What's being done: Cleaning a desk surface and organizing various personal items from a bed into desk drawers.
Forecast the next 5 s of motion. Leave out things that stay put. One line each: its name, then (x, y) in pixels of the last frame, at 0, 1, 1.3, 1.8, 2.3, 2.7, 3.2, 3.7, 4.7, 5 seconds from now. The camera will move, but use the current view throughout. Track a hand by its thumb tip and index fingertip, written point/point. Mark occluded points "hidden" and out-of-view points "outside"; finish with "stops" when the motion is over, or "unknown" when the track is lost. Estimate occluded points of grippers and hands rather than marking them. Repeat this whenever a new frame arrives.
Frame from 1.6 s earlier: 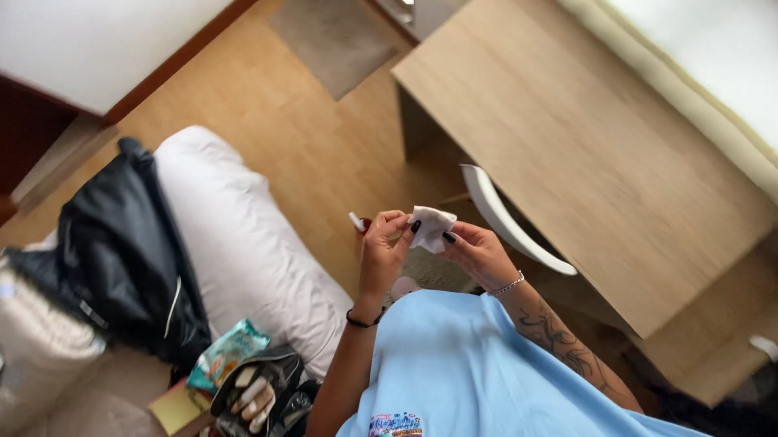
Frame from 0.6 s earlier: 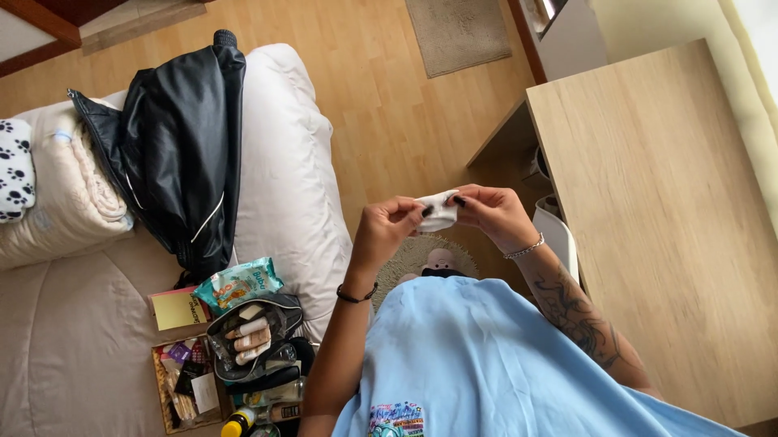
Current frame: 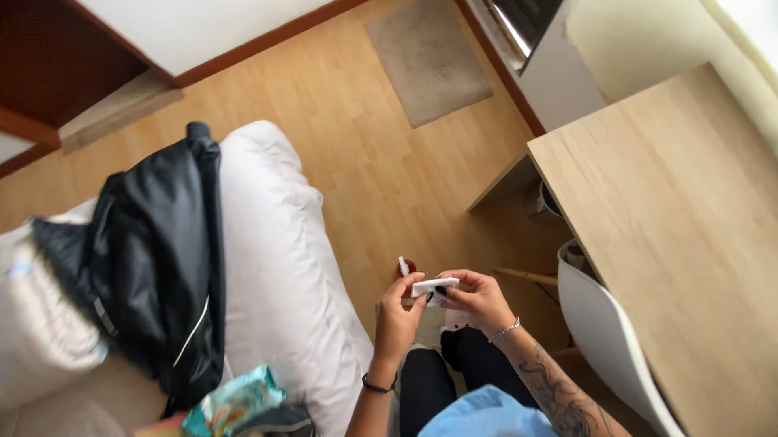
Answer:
white wipe: (434, 286) (487, 233) (512, 223) (541, 204) (556, 195) (576, 189) (563, 188) hidden hidden hidden
left hand: (427, 293)/(421, 273) (482, 240)/(485, 230) (488, 246)/(489, 231) (502, 244)/(507, 232) (501, 239)/(504, 230) (504, 239)/(507, 229) (504, 239)/(506, 229) (500, 240)/(504, 229) (469, 239)/(456, 201) (391, 337)/(357, 294)
right hand: (449, 288)/(444, 278) (490, 236)/(493, 229) (517, 227)/(521, 222) (543, 208)/(552, 203) (561, 197)/(576, 194) (575, 190)/(600, 191) (565, 194)/(601, 186) (551, 196)/(567, 189) (481, 246)/(494, 211) (418, 325)/(412, 270)

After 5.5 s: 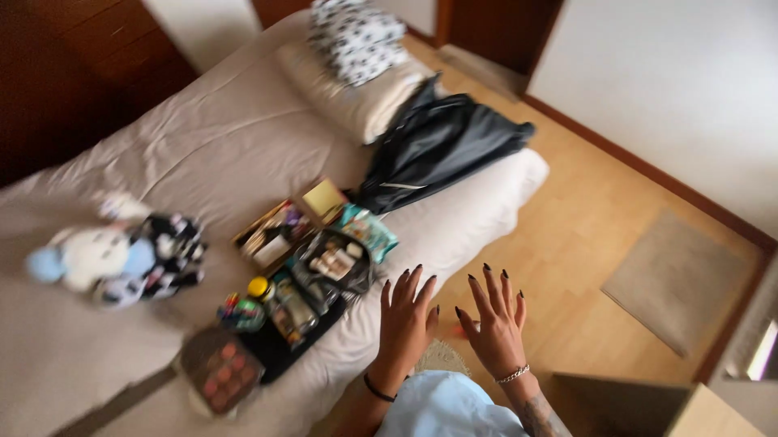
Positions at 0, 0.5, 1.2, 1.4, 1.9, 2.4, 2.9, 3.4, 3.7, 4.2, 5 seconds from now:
open black makeup bag: (334, 261) (334, 261) (334, 261) (334, 261) (334, 261) (335, 251) (323, 237) (245, 235) (167, 235) (204, 256) (201, 262)
left hand: (433, 309)/(431, 278) (349, 329)/(334, 305) (288, 290)/(286, 280) (298, 280)/(293, 275) (318, 269)/(315, 288) (325, 262)/(319, 268) (316, 243)/(314, 249) (223, 243)/(216, 246) (149, 243)/(144, 248) (188, 267)/(187, 273) (186, 273)/(184, 280)
right hand: (460, 314)/(472, 277) (379, 328)/(373, 291) (342, 273)/(345, 252) (351, 257)/(351, 238) (356, 244)/(367, 239) (352, 248)/(366, 252) (335, 258)/(345, 261) (254, 254)/(259, 258) (179, 238)/(195, 246) (222, 258)/(235, 260) (224, 252)/(236, 253)

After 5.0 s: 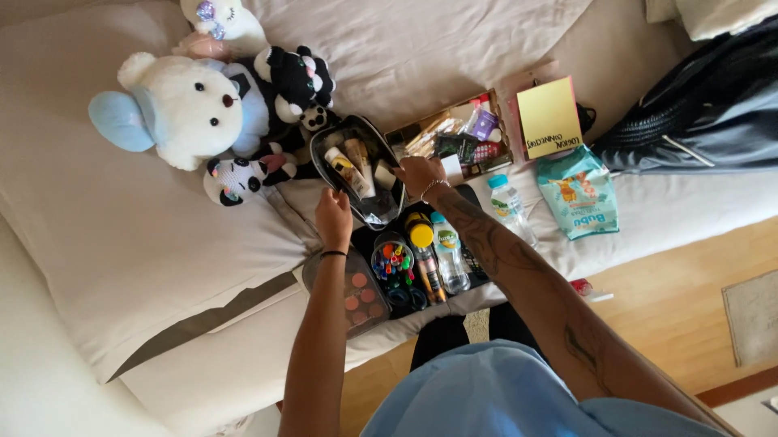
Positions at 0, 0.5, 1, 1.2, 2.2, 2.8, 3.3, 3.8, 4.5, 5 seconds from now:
cup of pens and scissors: (391, 260) (391, 260) (391, 260) (401, 266) (499, 365) outside outside outside outside outside
left hand: (342, 191)/(337, 198) (288, 243)/(291, 241) (391, 302)/(378, 284) (406, 279)/(394, 265) (491, 373)/(487, 346) outside outside outside outside outside
right hand: (395, 170)/(407, 173) (465, 159)/(463, 149) (504, 319)/(495, 312) (500, 342)/(497, 335) outside/(638, 422) outside outside outside outside outside

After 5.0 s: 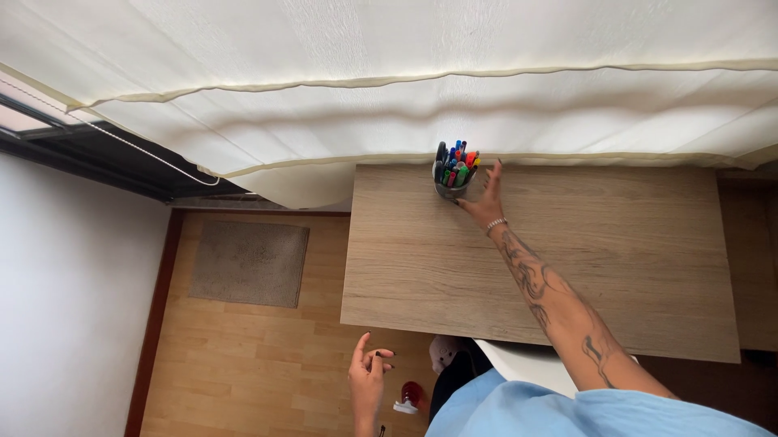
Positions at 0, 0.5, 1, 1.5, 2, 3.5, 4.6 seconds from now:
left hand: (377, 352)/(368, 333) (372, 400)/(357, 380) outside outside outside outside outside
right hand: (454, 202)/(495, 156) (462, 267)/(461, 246) outside outside outside outside outside

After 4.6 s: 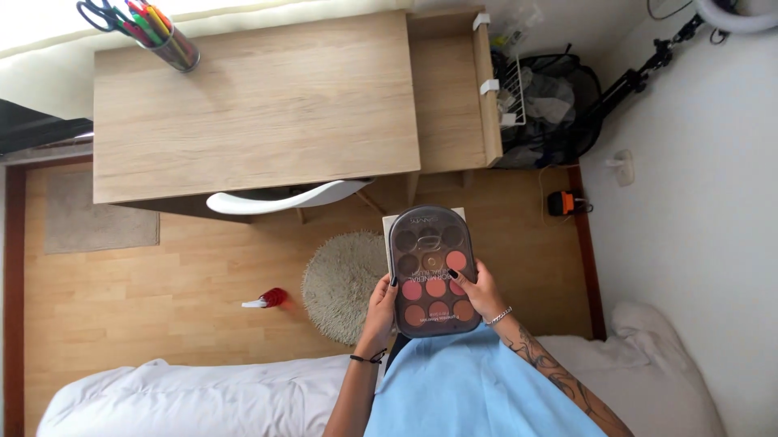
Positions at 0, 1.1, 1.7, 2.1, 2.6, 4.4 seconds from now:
dark blush palette with clear lid: (433, 271) (458, 233) (450, 230) (447, 232) (441, 212) (437, 167)
flat white makeup box: (389, 233) (424, 215) (416, 216) (413, 216) (416, 246) (411, 225)
left hand: (394, 281)/(402, 272) (436, 242)/(436, 236) (428, 241)/(427, 236) (424, 237)/(423, 233) (411, 254)/(407, 254) (398, 242)/(394, 237)
right hand: (454, 274)/(460, 259) (469, 231)/(470, 222) (463, 232)/(462, 223) (460, 239)/(459, 223) (454, 214)/(455, 204) (431, 187)/(428, 175)

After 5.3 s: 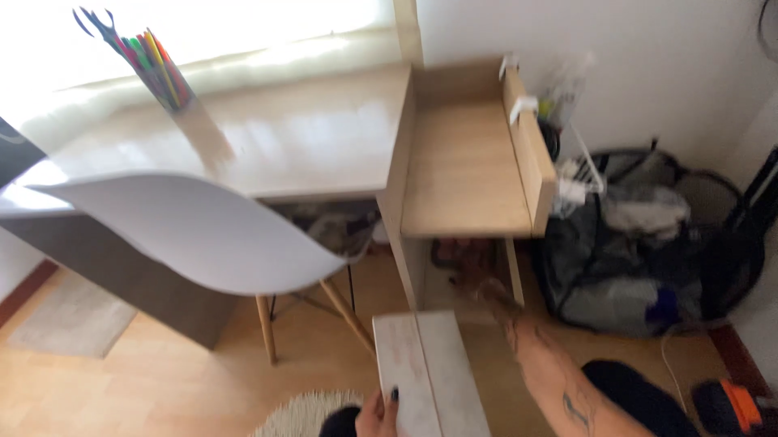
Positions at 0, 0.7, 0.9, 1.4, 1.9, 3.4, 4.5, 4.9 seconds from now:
flat white makeup box: (428, 374) (464, 358) (474, 352) (479, 313) (471, 268) (469, 257) hidden hidden
left hand: (395, 390)/(389, 384) (422, 366)/(426, 366) (434, 359)/(441, 353) (432, 354)/(432, 336) (432, 359)/(433, 343) (464, 307)/(462, 273) (357, 213)/(333, 171) (352, 184)/(329, 148)
right hand: (447, 288)/(456, 271) (516, 382)/(520, 365) (524, 397)/(518, 394) (523, 361)/(512, 360) (482, 314)/(475, 314) (472, 283)/(475, 267) (381, 206)/(383, 159) (376, 197)/(376, 148)

